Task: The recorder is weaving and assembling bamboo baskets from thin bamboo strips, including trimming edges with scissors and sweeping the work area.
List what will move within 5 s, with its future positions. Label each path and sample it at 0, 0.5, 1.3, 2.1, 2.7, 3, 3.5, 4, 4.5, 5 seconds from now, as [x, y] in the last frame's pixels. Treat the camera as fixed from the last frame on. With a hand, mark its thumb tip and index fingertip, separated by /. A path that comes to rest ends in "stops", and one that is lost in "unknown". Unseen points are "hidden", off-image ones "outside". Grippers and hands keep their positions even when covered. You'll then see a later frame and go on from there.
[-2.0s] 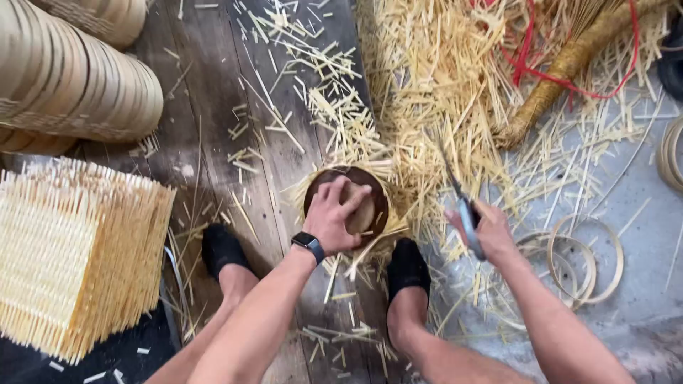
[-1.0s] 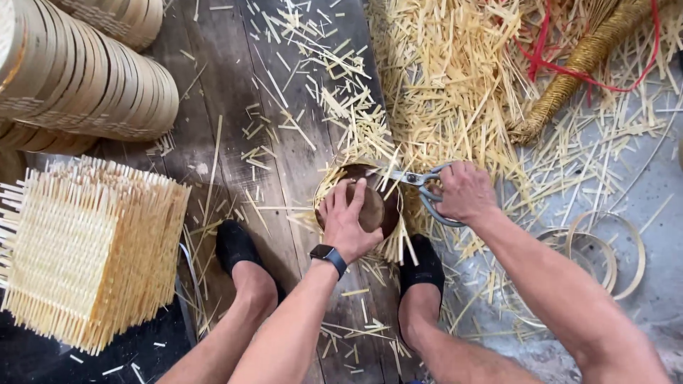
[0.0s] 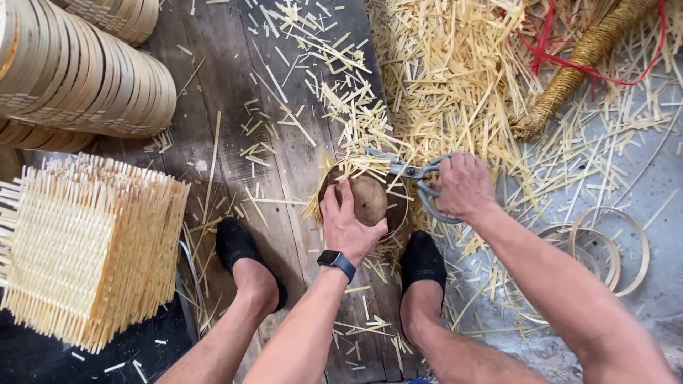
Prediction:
large metal scissors: [418, 176] [419, 174] [433, 178] [436, 196] [445, 192] [431, 195] [430, 187] [439, 185] [536, 260] [516, 80]
left hand: [383, 221]/[343, 178] [382, 223]/[353, 172] [378, 221]/[343, 173] [378, 229]/[358, 178] [385, 221]/[345, 174] [383, 228]/[359, 177] [378, 234]/[367, 178] [369, 242]/[381, 190] [387, 215]/[340, 179] [371, 213]/[342, 181]
right hand: [428, 183]/[453, 171] [426, 185]/[452, 164] [447, 189]/[458, 175] [446, 194]/[453, 177] [457, 185]/[465, 181] [435, 193]/[449, 168] [446, 190]/[456, 170] [454, 185]/[466, 186] [524, 280]/[545, 274] [514, 94]/[533, 103]

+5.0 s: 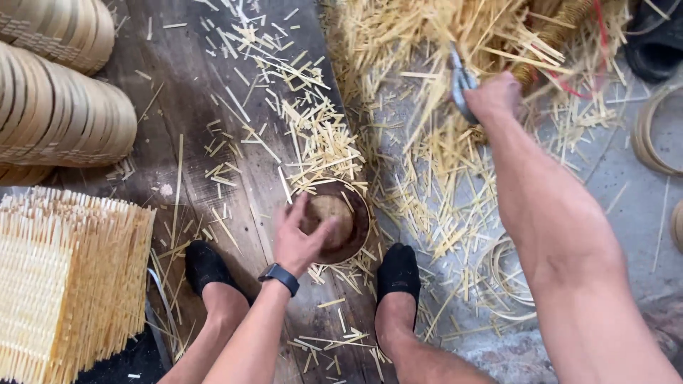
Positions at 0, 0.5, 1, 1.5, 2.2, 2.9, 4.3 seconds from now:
large metal scissors: [460, 80] [431, 171] stops
round dark wooden mold: [330, 220] [346, 225] [346, 225] [346, 225] [339, 214] [329, 225] [374, 230]
round woven bamboo tray: [330, 220] [344, 225] [348, 227] [348, 222] [341, 213] [319, 207] outside
left hand: [333, 221]/[302, 192] [339, 173]/[333, 176] [353, 179]/[340, 180] [302, 201]/[297, 207] [326, 237]/[331, 233] [306, 229]/[310, 208] [329, 206]/[338, 215]
right hand: [459, 94]/[478, 101] [391, 208]/[395, 196] [377, 204]/[379, 201] [382, 222]/[383, 216] [371, 229]/[366, 228] [327, 249]/[355, 195] [419, 227]/[409, 191]

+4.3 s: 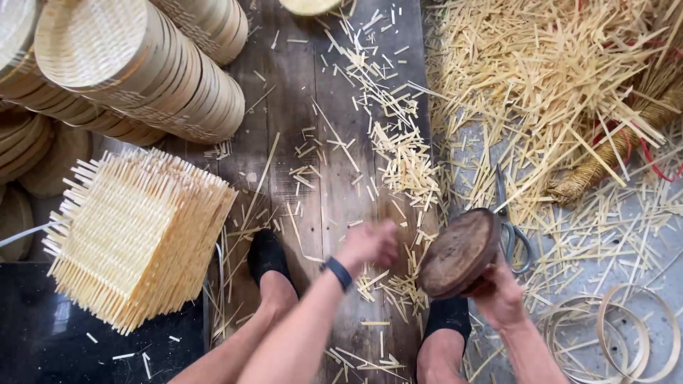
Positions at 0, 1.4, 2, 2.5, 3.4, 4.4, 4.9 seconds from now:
round dark wooden mold: [460, 254] [358, 227] hidden hidden hidden hidden hidden
square woven bamboo mat: [115, 233] [167, 140] [374, 228] [364, 217] [378, 237] stops
thin bamboo hoop: [638, 333] [638, 333] [638, 333] [638, 333] [473, 227] [465, 287] [412, 208]
left hand: [393, 223]/[396, 235] [254, 240]/[255, 214] [332, 231]/[300, 212] [326, 224]/[318, 211] [403, 185]/[418, 196] [381, 195]/[384, 255] [309, 187]/[332, 194]
right hand: [485, 267]/[478, 230] [449, 223]/[440, 222] [411, 232]/[417, 221] [478, 220]/[495, 211] [595, 212]/[578, 234] [410, 247]/[403, 240] [468, 175]/[448, 186]

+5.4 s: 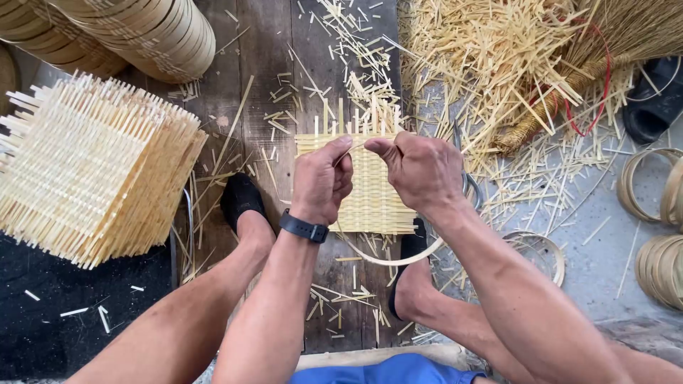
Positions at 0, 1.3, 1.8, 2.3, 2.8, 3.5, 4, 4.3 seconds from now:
thin bamboo hoop: [395, 203] [354, 122] [364, 130] [366, 151] [353, 180] [346, 184] stops
left hand: [343, 138]/[341, 165] [283, 131]/[293, 155] [286, 121]/[298, 143] [297, 127]/[306, 148] [303, 169]/[299, 170] [306, 181]/[299, 177] [308, 186]/[301, 182] [306, 189]/[300, 185]
right hand: [368, 147]/[408, 167] [421, 141]/[411, 167] [442, 136]/[424, 170] [437, 139]/[428, 174] [398, 169]/[400, 167] [388, 179]/[392, 175] stops

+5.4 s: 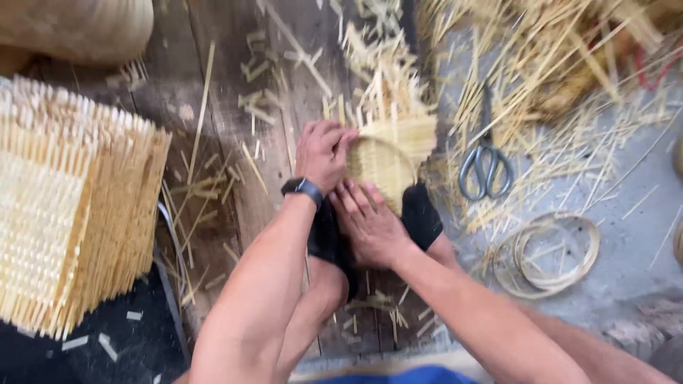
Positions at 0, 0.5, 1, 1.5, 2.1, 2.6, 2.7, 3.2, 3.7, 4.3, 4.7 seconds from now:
large metal scissors: [486, 155] [486, 155] [486, 155] [469, 148] [469, 211] [433, 183] [449, 184] [445, 169] [443, 168] [436, 156] [432, 161]
round dark wooden mold: hidden hidden hidden [347, 157] [346, 164] [361, 175] [364, 179] [366, 176] [364, 176] [368, 181] [369, 185]
square woven bamboo mat: [379, 160] [369, 184] [371, 190] [380, 198] [384, 186] [399, 196] [400, 199] [405, 195] [408, 196] [410, 201] [409, 205]
thin bamboo hoop: [374, 179] [364, 188] [358, 166] [355, 166] [355, 168] [370, 180] [373, 184] [376, 181] [374, 181] [379, 186] [379, 189]
left hand: [351, 136]/[352, 132] [350, 132]/[349, 134] [347, 139]/[327, 124] [355, 215]/[366, 204] [386, 183]/[353, 132] [404, 207]/[359, 149] [402, 210]/[363, 149] [379, 225]/[383, 156] [401, 197]/[358, 147] [384, 224]/[395, 162] [383, 221]/[390, 157]
right hand: [345, 229]/[337, 187] [369, 131]/[368, 131] [566, 130]/[566, 125] [464, 182]/[492, 163] [463, 221]/[482, 215] [448, 200]/[464, 189] [466, 193]/[474, 187] [456, 177]/[478, 175] [450, 184]/[474, 165] [453, 165]/[465, 155] [446, 176]/[466, 156]

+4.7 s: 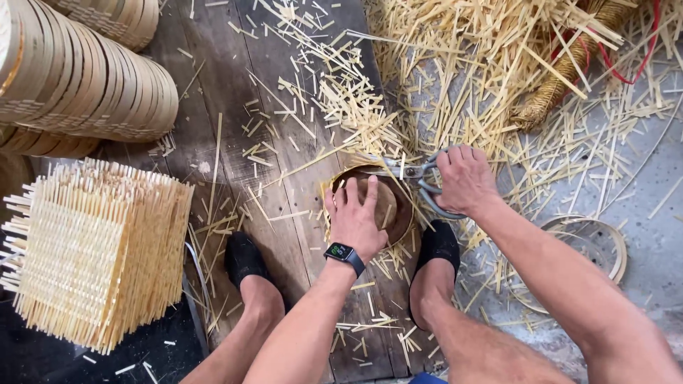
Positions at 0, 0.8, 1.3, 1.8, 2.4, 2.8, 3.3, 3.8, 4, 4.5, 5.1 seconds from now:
large metal scissors: [419, 175] [438, 173] [438, 183] [435, 180] [448, 189] [450, 182] [492, 158] stops
round dark wooden mold: [369, 205] [359, 202] [360, 206] [358, 199] [360, 202] [361, 205] [381, 215] [381, 215] [381, 215] [378, 222] [380, 202]
thin bamboo hoop: [369, 205] [359, 202] [360, 205] [358, 199] [360, 202] [361, 205] [379, 217] [383, 214] [381, 215] [378, 222] [380, 201]
left hand: [379, 234]/[372, 176] [367, 235]/[368, 179] [394, 226]/[351, 181] [377, 231]/[357, 177] [376, 232]/[356, 180] [373, 238]/[363, 184] [372, 171]/[365, 166] [388, 165]/[379, 166] [332, 177]/[326, 174] [338, 218]/[333, 219] [361, 228]/[363, 225]
right hand: [435, 187]/[449, 166] [443, 186]/[470, 176] [457, 187]/[467, 182] [452, 185]/[463, 176] [456, 189]/[464, 185] [462, 183]/[468, 184] [417, 202]/[420, 193] [417, 194]/[421, 195] [416, 196]/[428, 186] [419, 211]/[422, 207] [410, 221]/[410, 229]

